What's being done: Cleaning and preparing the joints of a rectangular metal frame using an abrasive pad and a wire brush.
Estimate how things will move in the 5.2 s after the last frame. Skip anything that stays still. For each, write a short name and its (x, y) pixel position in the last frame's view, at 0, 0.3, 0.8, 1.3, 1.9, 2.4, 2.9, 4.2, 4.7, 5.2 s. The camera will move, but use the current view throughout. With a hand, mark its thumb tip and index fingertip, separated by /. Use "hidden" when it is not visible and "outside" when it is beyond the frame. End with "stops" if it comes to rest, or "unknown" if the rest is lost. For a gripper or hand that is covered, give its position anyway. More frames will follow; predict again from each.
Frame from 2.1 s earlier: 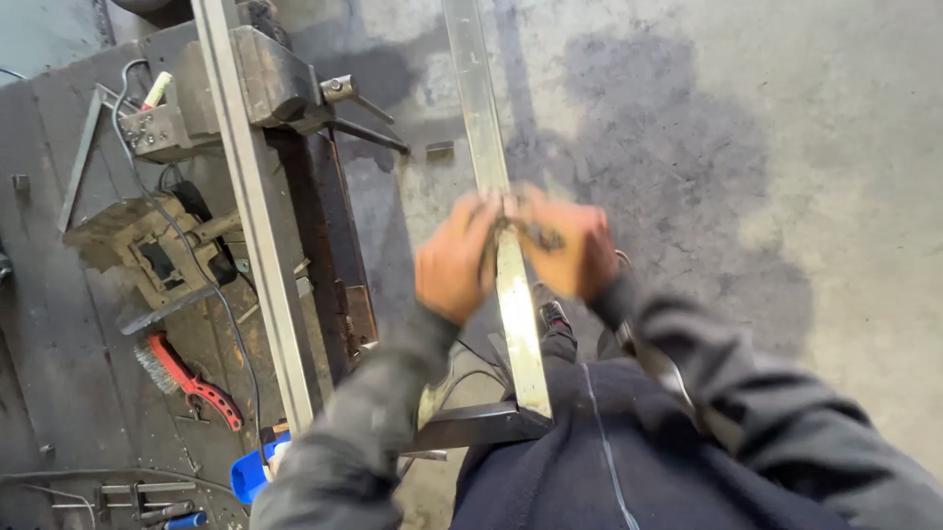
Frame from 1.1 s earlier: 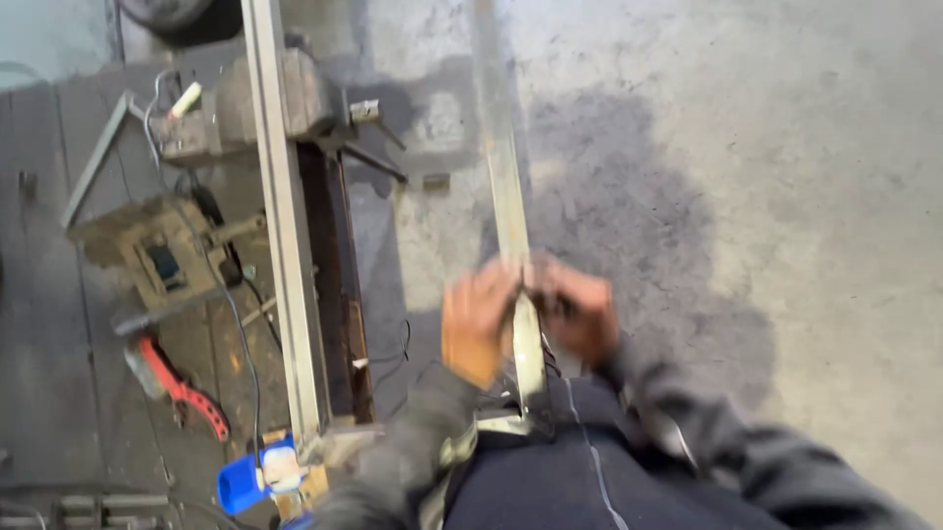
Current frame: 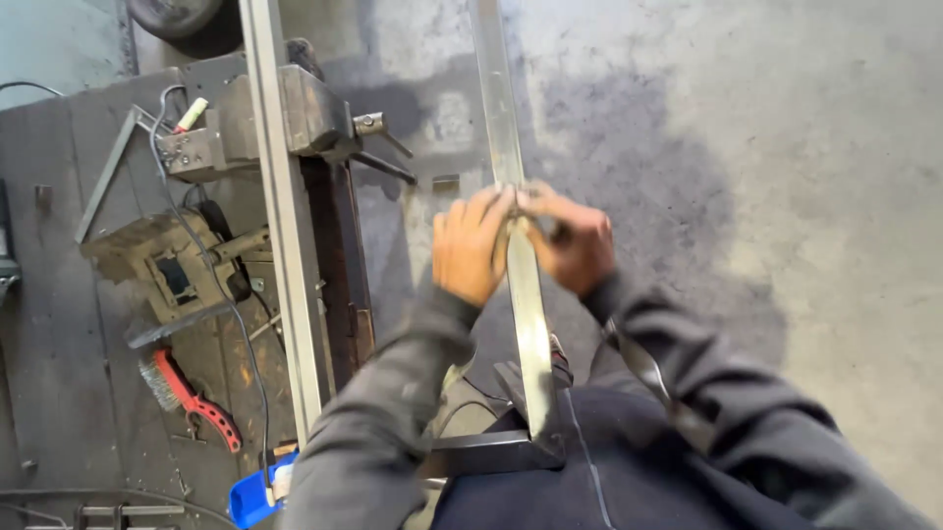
brown sandpaper piece: (523, 215) (523, 243) (532, 266) (543, 346) (536, 303) (539, 328) (545, 346) (520, 200) (552, 93) outside
small grey metal block: hidden hidden hidden hidden hidden hidden hidden hidden (578, 92) outside
left hand: (509, 223)/(515, 191) (504, 244)/(514, 217) (518, 269)/(526, 243) (524, 363)/(539, 336) (531, 299)/(540, 285) (529, 342)/(540, 320) (534, 362)/(543, 339) (535, 223)/(509, 188) (602, 103)/(558, 86) outside
right hand: (525, 223)/(521, 207) (528, 251)/(529, 238) (526, 277)/(522, 266) (550, 359)/(540, 356) (548, 317)/(542, 311) (550, 345)/(560, 346) (547, 360)/(552, 350) (544, 201)/(521, 165) (602, 102)/(554, 85) outside

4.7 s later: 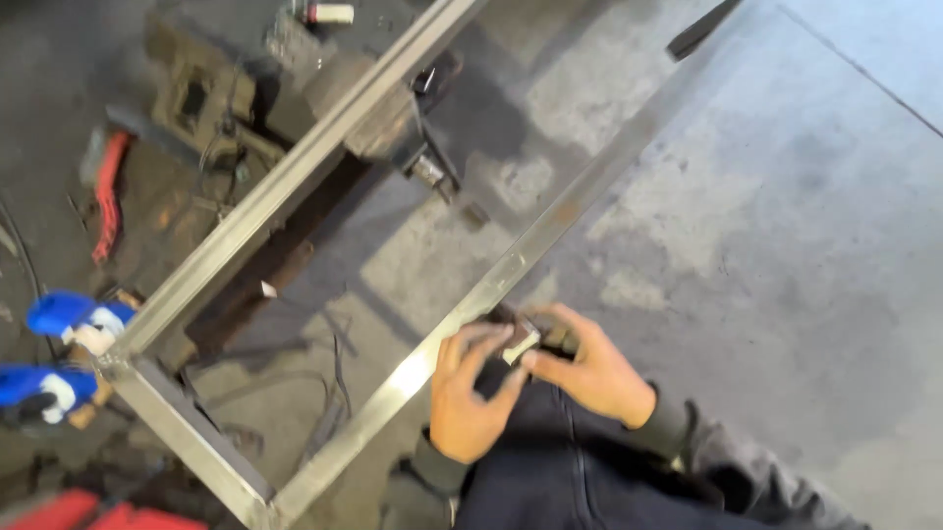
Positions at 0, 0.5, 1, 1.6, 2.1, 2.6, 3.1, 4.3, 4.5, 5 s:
brown sandpaper piece: (508, 327) (528, 219) (684, 164) (687, 166) (658, 190) (649, 174) (634, 180) (611, 207) (589, 224) (631, 186)
small grey metal block: (522, 346) (552, 207) (613, 176) (685, 138) (674, 192) hidden hidden hidden hidden hidden
left hand: (522, 374)/(510, 334) (536, 232)/(518, 207) (694, 173)/(684, 181) (707, 158)/(678, 146) (702, 177)/(642, 192) (672, 169)/(634, 182) (643, 164)/(620, 190) (620, 200)/(599, 214) (596, 215)/(576, 232) (639, 182)/(621, 195)
right hand: (531, 367)/(520, 319) (573, 226)/(531, 194) (715, 148)/(688, 144) (710, 143)/(681, 134) (671, 182)/(634, 184) (652, 144)/(626, 169) (636, 164)/(623, 183) (617, 194)/(604, 202) (589, 213)/(579, 225) (638, 175)/(626, 189)

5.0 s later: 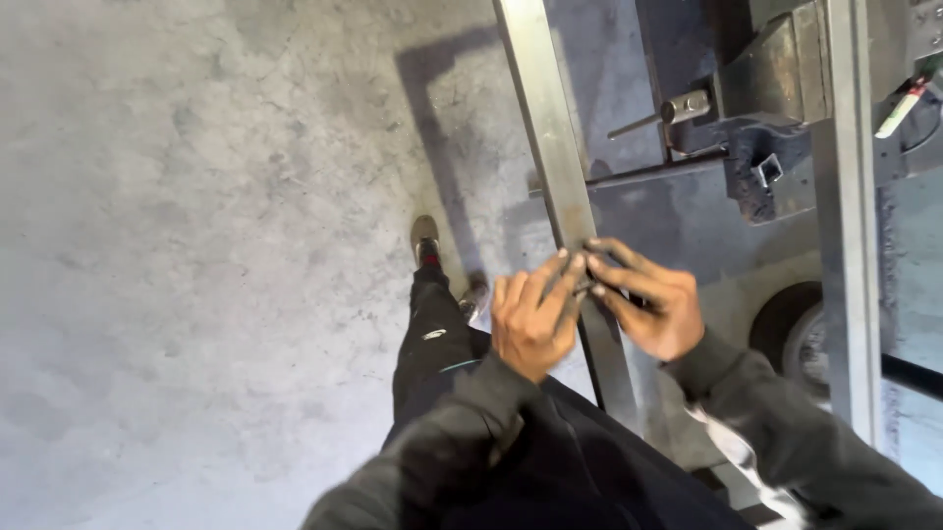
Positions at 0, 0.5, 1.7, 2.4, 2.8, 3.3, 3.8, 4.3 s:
brown sandpaper piece: (584, 275) (569, 219) (583, 291) (627, 392) (608, 366) (617, 389) (580, 200) (547, 159)
left hand: (583, 286)/(582, 259) (563, 235)/(548, 219) (585, 305)/(570, 289) (622, 412)/(631, 394) (610, 372)/(610, 360) (616, 404)/(623, 384) (585, 217)/(596, 187) (565, 177)/(564, 142)
right hand: (590, 290)/(586, 268) (571, 231)/(570, 207) (588, 304)/(587, 290) (629, 409)/(626, 396) (613, 375)/(608, 362) (617, 400)/(616, 387) (592, 214)/(596, 194) (571, 35)/(550, 18)

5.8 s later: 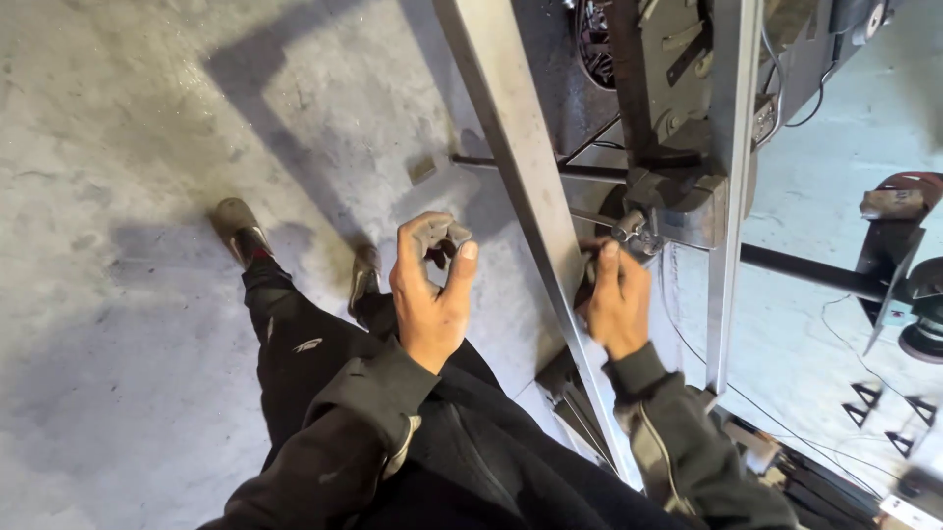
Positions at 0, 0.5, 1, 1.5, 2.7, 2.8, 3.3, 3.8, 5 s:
brown sandpaper piece: (592, 268) (590, 208) (613, 275) (619, 222) (644, 351) (634, 374) (636, 380) (629, 347) (640, 317)
small grey metal block: (446, 247) (408, 250) (364, 312) (356, 320) hidden hidden hidden hidden hidden
left hand: (472, 239)/(454, 223) (424, 243)/(423, 238) (380, 306)/(368, 310) (367, 310)/(364, 314) (650, 394)/(661, 367) (627, 376)/(645, 360) (646, 390)/(629, 360) (639, 353)/(640, 345) (645, 329)/(641, 309)
right hand: (612, 246)/(576, 253) (618, 167)/(575, 185) (635, 241)/(606, 277) (653, 179)/(624, 186) (670, 319)/(619, 316) (708, 314)/(640, 298) (616, 349)/(601, 290) (620, 354)/(625, 335) (646, 317)/(634, 294)

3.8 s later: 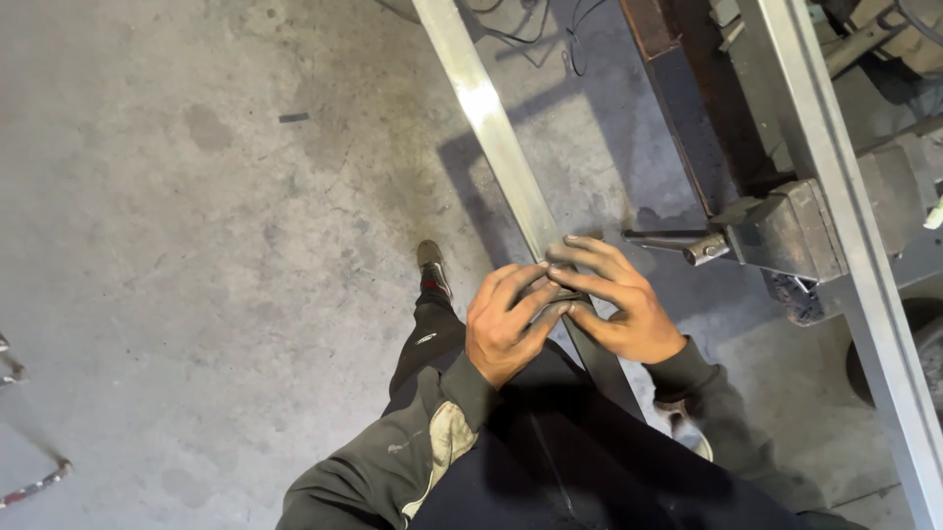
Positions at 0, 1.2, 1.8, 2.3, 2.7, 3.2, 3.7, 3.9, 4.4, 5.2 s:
brown sandpaper piece: (557, 290) (558, 252) (573, 278) (556, 223) (565, 274) (559, 226) (569, 259) (572, 264) (558, 207) (560, 220)
left hand: (567, 300)/(560, 284) (566, 268)/(553, 239) (566, 288)/(564, 263) (551, 234)/(543, 209) (561, 283)/(556, 264) (558, 235)/(552, 210) (568, 263)/(557, 258) (571, 282)/(561, 268) (561, 222)/(547, 206) (561, 230)/(553, 211)
right hand: (560, 306)/(551, 274) (565, 253)/(556, 230) (580, 280)/(571, 255) (564, 225)/(558, 204) (579, 273)/(568, 255) (568, 228)/(561, 206) (584, 264)/(573, 236) (582, 267)/(570, 247) (569, 218)/(567, 189) (570, 224)/(563, 201)

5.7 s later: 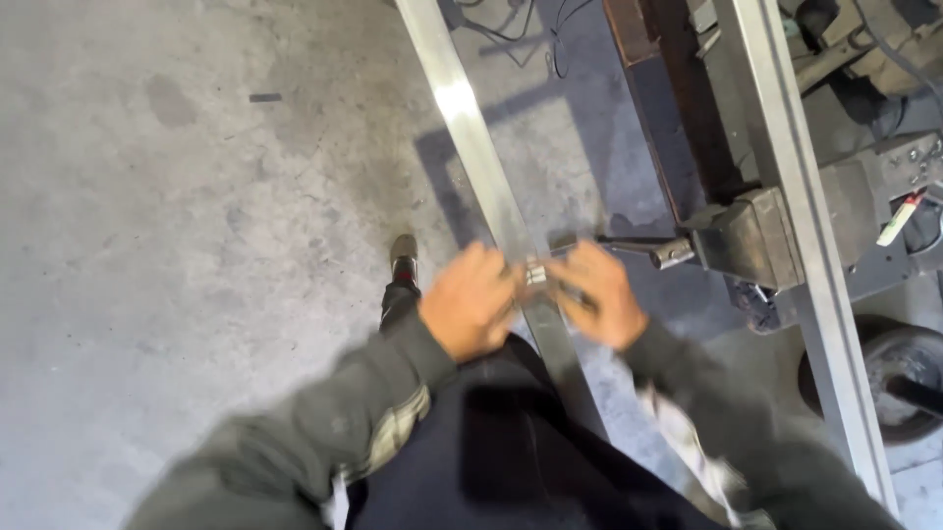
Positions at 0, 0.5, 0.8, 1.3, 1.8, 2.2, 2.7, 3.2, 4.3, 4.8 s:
brown sandpaper piece: (533, 280) (295, 228) (263, 202) (314, 245) (326, 118) outside outside outside outside outside
left hand: (524, 297)/(526, 267) (316, 230)/(296, 228) (267, 216)/(269, 210) (293, 250)/(296, 215) (296, 126)/(304, 70) outside outside outside outside outside
right hand: (546, 288)/(539, 265) (490, 281)/(511, 214) (388, 58)/outside (350, 247)/(340, 227) (357, 155)/(350, 119) outside outside outside outside outside

